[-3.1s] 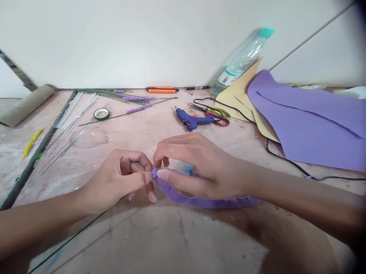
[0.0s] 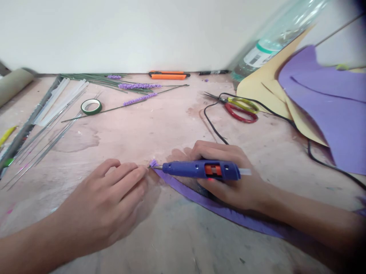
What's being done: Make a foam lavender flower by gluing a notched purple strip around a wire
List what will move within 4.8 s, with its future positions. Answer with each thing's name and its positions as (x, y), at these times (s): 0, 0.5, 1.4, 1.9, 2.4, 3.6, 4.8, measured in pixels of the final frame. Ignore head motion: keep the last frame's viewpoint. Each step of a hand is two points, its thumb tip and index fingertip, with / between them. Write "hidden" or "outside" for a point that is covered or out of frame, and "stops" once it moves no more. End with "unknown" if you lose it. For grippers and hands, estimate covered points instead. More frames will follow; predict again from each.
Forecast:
green floral wire: (147, 167) (147, 167) (147, 167) (147, 167) (147, 167) (147, 167) (116, 182)
notched purple foam strip: (220, 211) (220, 211) (220, 211) (220, 211) (220, 211) (220, 211) (262, 243)
blue hot glue gun: (203, 170) (205, 170) (206, 170) (209, 171) (212, 172) (218, 127) (219, 124)
left hand: (139, 195)/(146, 185) (139, 196)/(148, 183) (144, 210)/(156, 197) (142, 208)/(156, 194) (142, 208)/(154, 195) (141, 204)/(153, 193) (128, 170)/(129, 174)
right hand: (193, 170)/(199, 174) (193, 170)/(203, 177) (196, 171)/(207, 176) (200, 173)/(209, 177) (201, 173)/(213, 179) (233, 134)/(216, 122) (150, 157)/(167, 172)

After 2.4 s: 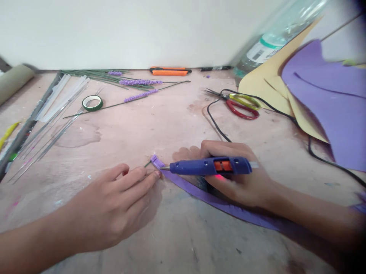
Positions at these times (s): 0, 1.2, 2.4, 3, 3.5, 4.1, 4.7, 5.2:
green floral wire: (146, 165) (146, 165) (118, 176) hidden hidden (80, 139) (42, 147) (49, 155)
notched purple foam strip: (223, 207) (223, 207) (260, 234) (210, 176) hidden (123, 250) (130, 250) (129, 243)
blue hot glue gun: (212, 167) (219, 123) stops
left hand: (143, 201)/(154, 190) (142, 198)/(154, 187) (130, 164)/(130, 168) (226, 206)/(229, 139) unknown
right hand: (201, 168)/(213, 173) (234, 130)/(217, 118) (151, 152)/(168, 166) unknown

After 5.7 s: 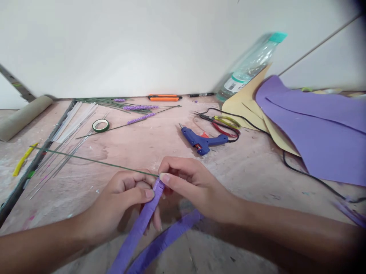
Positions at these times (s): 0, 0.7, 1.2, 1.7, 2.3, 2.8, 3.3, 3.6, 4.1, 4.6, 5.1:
green floral wire: (94, 161) (101, 160) (96, 162) (86, 164) (93, 163) (86, 162) (96, 165) (95, 160) (97, 156) (89, 160) (98, 158)
notched purple foam strip: (127, 250) (113, 252) (113, 255) (115, 257) (116, 258) (117, 259) (110, 258) (114, 259) (115, 262) (118, 262) (122, 262)
left hand: (163, 191)/(164, 201) (156, 191)/(160, 201) (153, 172)/(155, 214) (151, 173)/(158, 207) (153, 173)/(157, 212) (150, 174)/(158, 205) (160, 187)/(166, 195) (161, 191)/(165, 198) (154, 175)/(159, 208) (153, 175)/(164, 214) (158, 179)/(159, 219)
right hand: (157, 176)/(165, 188) (157, 183)/(169, 188) (157, 186)/(168, 189) (158, 180)/(162, 193) (159, 183)/(164, 192) (161, 175)/(159, 190) (163, 177)/(164, 189) (163, 180)/(165, 191) (160, 185)/(165, 195) (160, 179)/(162, 195) (161, 188)/(165, 195)

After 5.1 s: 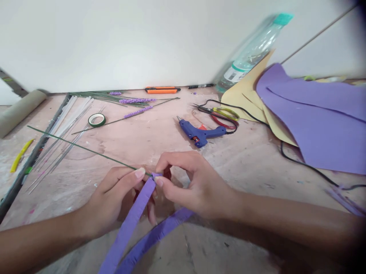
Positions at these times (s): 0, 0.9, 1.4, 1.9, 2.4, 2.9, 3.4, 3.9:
green floral wire: (91, 151) (77, 156) (86, 152) (76, 180) (75, 175) (76, 187) (74, 190) (95, 165)
notched purple foam strip: (118, 249) (126, 252) (125, 252) (129, 252) (123, 254) (125, 255) (122, 257) (115, 257)
left hand: (153, 171)/(155, 209) (148, 170)/(156, 202) (150, 172)/(155, 210) (150, 176)/(150, 198) (155, 183)/(156, 196) (154, 176)/(153, 197) (157, 180)/(157, 201) (159, 169)/(158, 203)
right hand: (157, 179)/(161, 186) (152, 175)/(161, 191) (155, 181)/(157, 191) (163, 185)/(162, 189) (153, 176)/(162, 192) (156, 180)/(156, 191) (151, 178)/(164, 198) (154, 179)/(158, 190)

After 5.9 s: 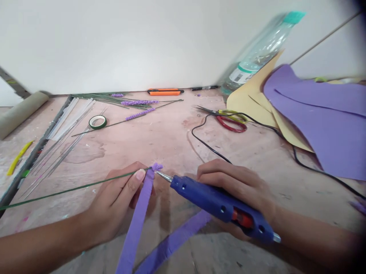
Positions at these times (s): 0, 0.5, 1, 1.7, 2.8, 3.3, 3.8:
green floral wire: (79, 188) (76, 188) (75, 181) (79, 180) stops
notched purple foam strip: (130, 249) (131, 246) (127, 248) (123, 253) (124, 256) (123, 258) (121, 262)
blue hot glue gun: (222, 207) (203, 154) (231, 147) (211, 205) (213, 205) (213, 209) (213, 213)
left hand: (144, 169)/(149, 196) (146, 176)/(144, 205) (145, 174)/(143, 203) (145, 169)/(148, 198) (146, 171)/(149, 202) stops
right hand: (209, 206)/(198, 190) (198, 157)/(216, 158) (214, 148)/(215, 143) (205, 208)/(196, 189) (199, 199)/(198, 190) (204, 213)/(200, 193) (200, 206)/(200, 197)

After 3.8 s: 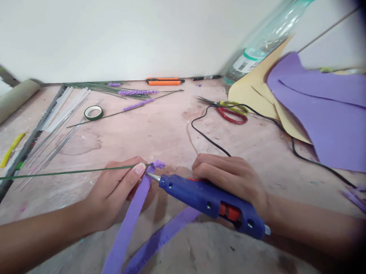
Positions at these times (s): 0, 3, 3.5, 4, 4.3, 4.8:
green floral wire: (77, 171) (61, 187) (59, 180) (55, 180) (51, 180) (71, 166)
notched purple foam strip: (118, 249) (113, 263) (108, 268) (107, 265) (110, 266) (116, 256)
blue hot glue gun: (213, 202) (241, 133) stops
left hand: (144, 164)/(148, 191) (140, 169)/(147, 193) (139, 164)/(145, 192) (140, 168)/(149, 198) (142, 172)/(154, 199) (146, 170)/(166, 202)
right hand: (199, 196)/(198, 187) (199, 156)/(191, 145) unknown

